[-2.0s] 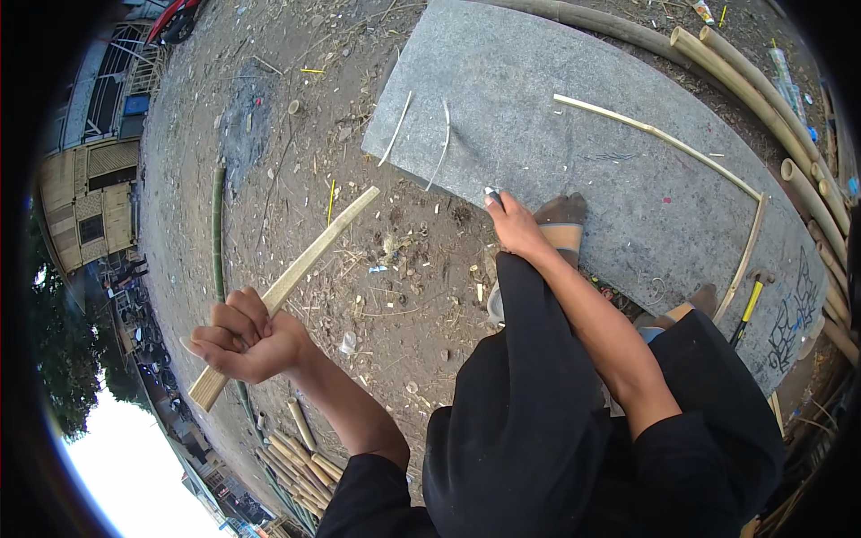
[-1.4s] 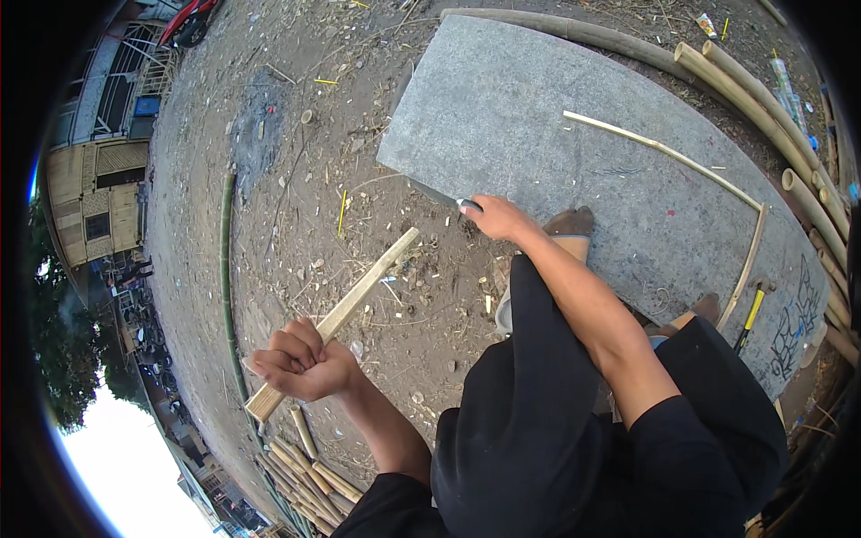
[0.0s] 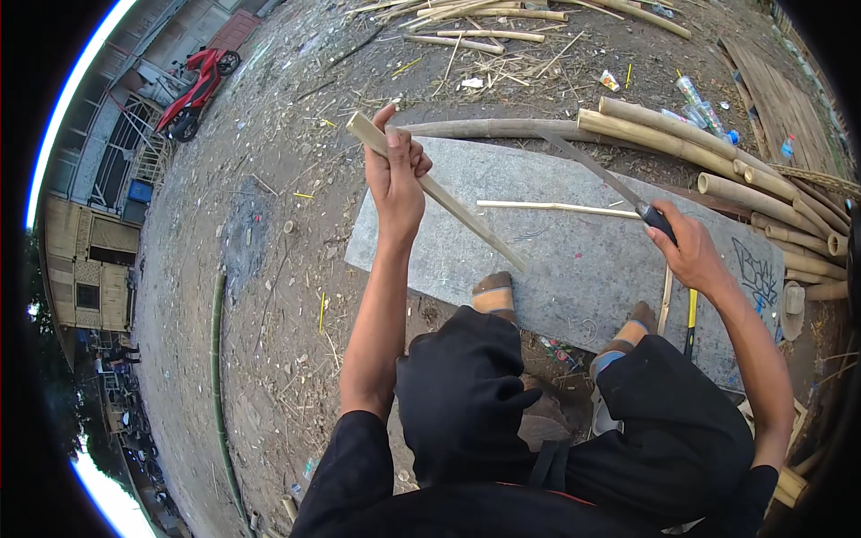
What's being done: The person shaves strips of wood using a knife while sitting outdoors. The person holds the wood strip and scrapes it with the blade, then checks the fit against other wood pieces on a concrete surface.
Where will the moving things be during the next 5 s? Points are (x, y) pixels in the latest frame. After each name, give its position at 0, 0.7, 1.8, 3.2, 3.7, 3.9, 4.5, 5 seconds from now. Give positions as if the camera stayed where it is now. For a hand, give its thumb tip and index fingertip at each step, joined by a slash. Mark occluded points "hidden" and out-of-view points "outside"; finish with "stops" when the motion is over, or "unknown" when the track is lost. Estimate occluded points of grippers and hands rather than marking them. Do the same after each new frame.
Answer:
flat pale bamboo strip: (441, 196) (370, 340) (361, 417) (383, 396) (391, 412) (383, 419) (379, 410) (376, 410)
long knife with black handle: (612, 182) (383, 226) (416, 219) (344, 328) (367, 338) (368, 311) (348, 350) (403, 239)
left hand: (379, 137)/(395, 113) (347, 263)/(360, 263) (363, 354)/(367, 358) (364, 335)/(379, 341) (382, 338)/(394, 341) (372, 344)/(384, 351) (364, 348)/(377, 356) (361, 346)/(372, 357)
right hand: (652, 231)/(654, 208) (441, 244)/(437, 216) (439, 239)/(452, 230) (397, 331)/(398, 311) (418, 333)/(415, 310) (420, 301)/(426, 282) (402, 347)/(398, 324) (434, 275)/(444, 267)

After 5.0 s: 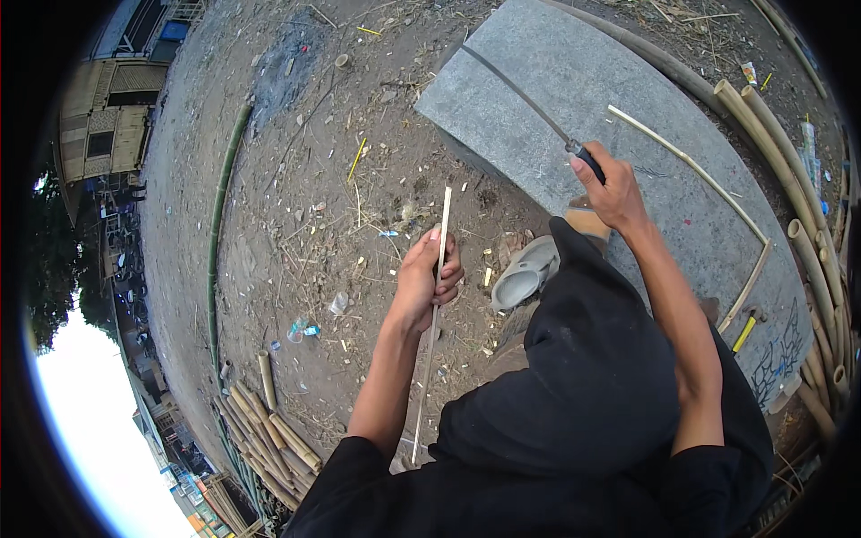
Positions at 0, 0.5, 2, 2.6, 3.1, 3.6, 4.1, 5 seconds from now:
flat pale bamboo strip: (433, 323) (457, 307) (533, 146) (555, 137) (546, 165) (547, 174) (554, 184) (554, 189)
long knife with black handle: (535, 108) (431, 237) (776, 131) (791, 291) (783, 284) (770, 294) (763, 300) (751, 293)
left hand: (435, 229)/(448, 248) (459, 216)/(471, 231) (526, 168)/(530, 171) (555, 155)/(552, 132) (535, 195)/(541, 172) (535, 201)/(545, 178) (541, 208)/(555, 184) (546, 210)/(549, 181)
right hand: (564, 170)/(572, 164) (506, 255)/(509, 226) (771, 142)/(778, 137) (777, 317)/(781, 317) (764, 315)/(763, 321) (753, 321)/(752, 321) (748, 321)/(745, 325) (736, 318)/(735, 319)

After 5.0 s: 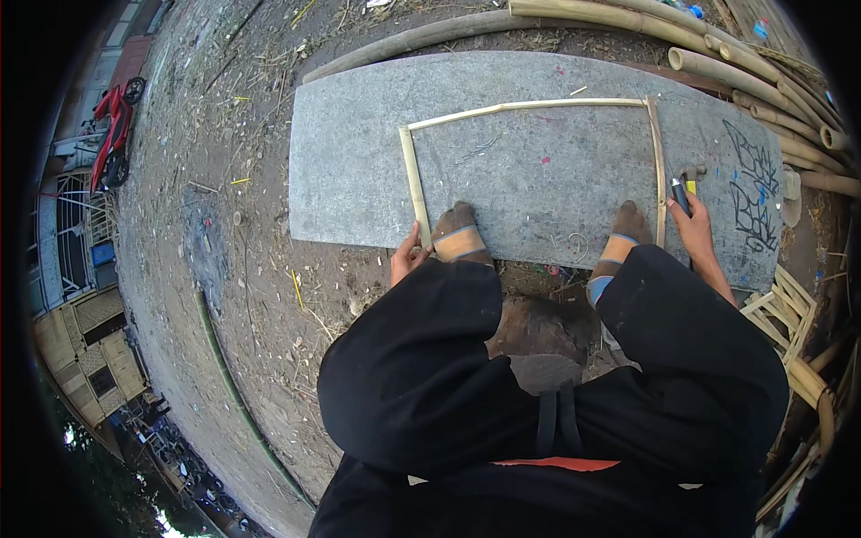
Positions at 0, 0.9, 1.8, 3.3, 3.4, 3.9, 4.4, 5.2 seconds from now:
flat pale bamboo strip: (424, 226) (423, 220) (420, 105) (529, 86) (529, 86) (530, 87) (441, 75) (391, 180)
long knife with black handle: (669, 164) (667, 171) (674, 154) (682, 172) (683, 171) (675, 183) (664, 161) (664, 165)
left hand: (429, 248)/(416, 223) (429, 244)/(417, 220) (409, 120)/(420, 99) (533, 95)/(536, 72) (535, 94)/(537, 72) (534, 95)/(537, 72) (440, 84)/(443, 63) (395, 185)/(386, 191)
right hand: (670, 201)/(673, 200) (660, 224)/(674, 222) (658, 205)/(672, 204) (659, 220)/(662, 220) (659, 220)/(663, 219) (655, 221)/(660, 220) (646, 214)/(660, 213) (649, 213)/(663, 213)

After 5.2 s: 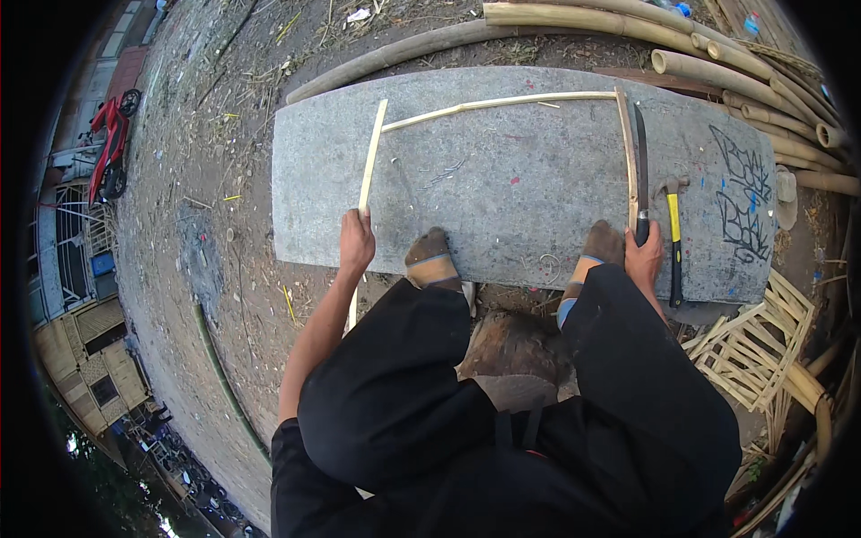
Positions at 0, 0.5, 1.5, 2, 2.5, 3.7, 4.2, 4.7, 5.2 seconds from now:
flat pale bamboo strip: (363, 204) (387, 223) (370, 174) (485, 125) (369, 65) (563, 215) (562, 213) (552, 210) (516, 161)
long knife with black handle: (643, 175) (643, 173) (623, 114) (648, 133) (799, 71) (629, 195) (622, 186) (613, 183) (608, 172)
L-shaped bamboo frame: (620, 97) (620, 97) (610, 104) (602, 40) (751, 125) (601, 109) (600, 110) (600, 109) (607, 106)
left hand: (367, 209)/(360, 215) (396, 228)/(378, 213) (378, 161)/(360, 139) (504, 72)/(475, 50) outside (570, 207)/(563, 199) (571, 206)/(559, 188) (563, 202)/(551, 184) (522, 161)/(512, 150)
right hand: (628, 226)/(643, 226) (630, 228)/(645, 226) (614, 158)/(631, 156) (621, 151)/(632, 155) (757, 48)/(764, 62) (589, 229)/(602, 233) (579, 232)/(599, 234) (578, 236)/(601, 232) (590, 231)/(605, 223)

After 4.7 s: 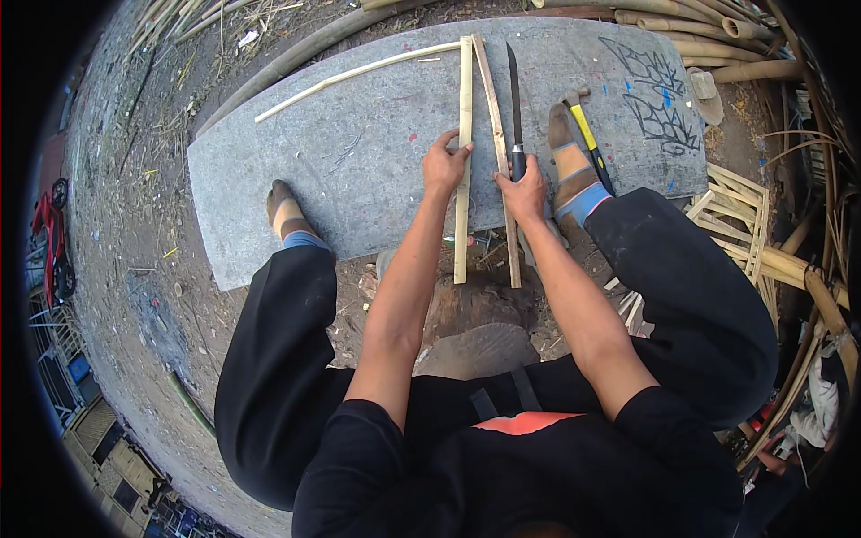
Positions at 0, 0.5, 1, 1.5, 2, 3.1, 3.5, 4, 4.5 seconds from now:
flat pale bamboo strip: (464, 159) (414, 120) (340, 95) (317, 92) (309, 89) (325, 109) (315, 118) stops
long knife with black handle: (517, 114) (508, 105) (528, 56) (531, 49) (525, 55) (524, 62) stops
L-shaped bamboo frame: (478, 44) (482, 40) outside outside outside (418, 6) stops
left hand: (472, 147)/(457, 134) (419, 117)/(408, 112) (342, 106)/(336, 87) (319, 104)/(313, 83) (313, 98)/(308, 78) (331, 102)/(330, 114) (331, 103)/(331, 112) (331, 106)/(330, 115) (330, 107)/(329, 122)
right hand: (496, 174)/(519, 165) (505, 165)/(519, 155) (525, 129)/(533, 114) (522, 132)/(530, 117) (519, 139)/(527, 123) (520, 143)/(526, 128) stops

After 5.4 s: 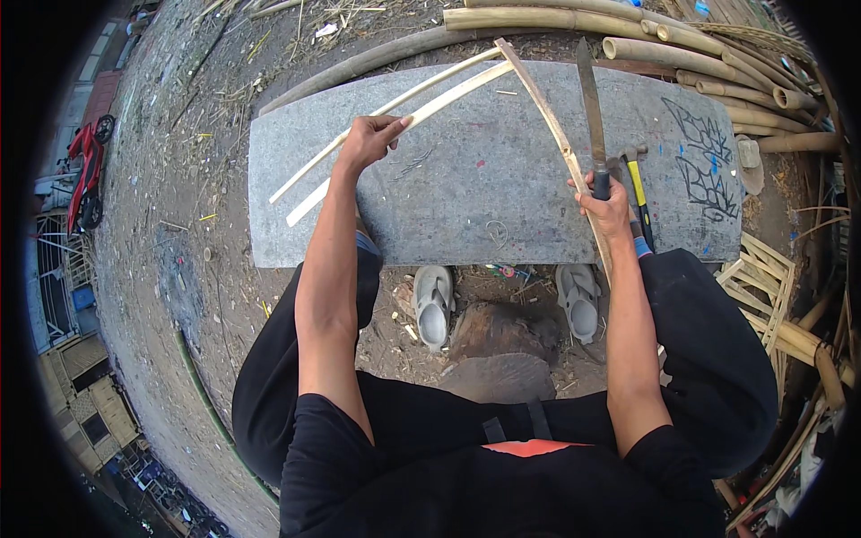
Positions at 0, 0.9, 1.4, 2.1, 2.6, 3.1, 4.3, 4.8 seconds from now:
flat pale bamboo strip: (396, 130) (394, 130) (394, 134) (405, 143) (406, 149) (421, 146) (422, 135) (426, 129)
long knife with black handle: (593, 118) (591, 118) (587, 124) (577, 147) (558, 175) (549, 181) (551, 175) (550, 172)
L-shaped bamboo frame: (504, 47) (500, 50) (500, 57) (510, 70) (513, 98) (517, 100) (528, 98) (524, 95)
left hand: (410, 119)/(405, 132) (410, 120)/(405, 132) (409, 123)/(403, 131) (419, 134)/(412, 140) (425, 155)/(413, 141) (431, 150)/(432, 134) (427, 141)/(435, 128) (429, 134)/(436, 121)
right hand: (577, 194)/(583, 179) (574, 195)/(581, 180) (571, 199)/(576, 185) (562, 211)/(561, 198) (547, 227)/(555, 224) (552, 231)/(566, 221) (546, 231)/(560, 228) (544, 228)/(557, 223)

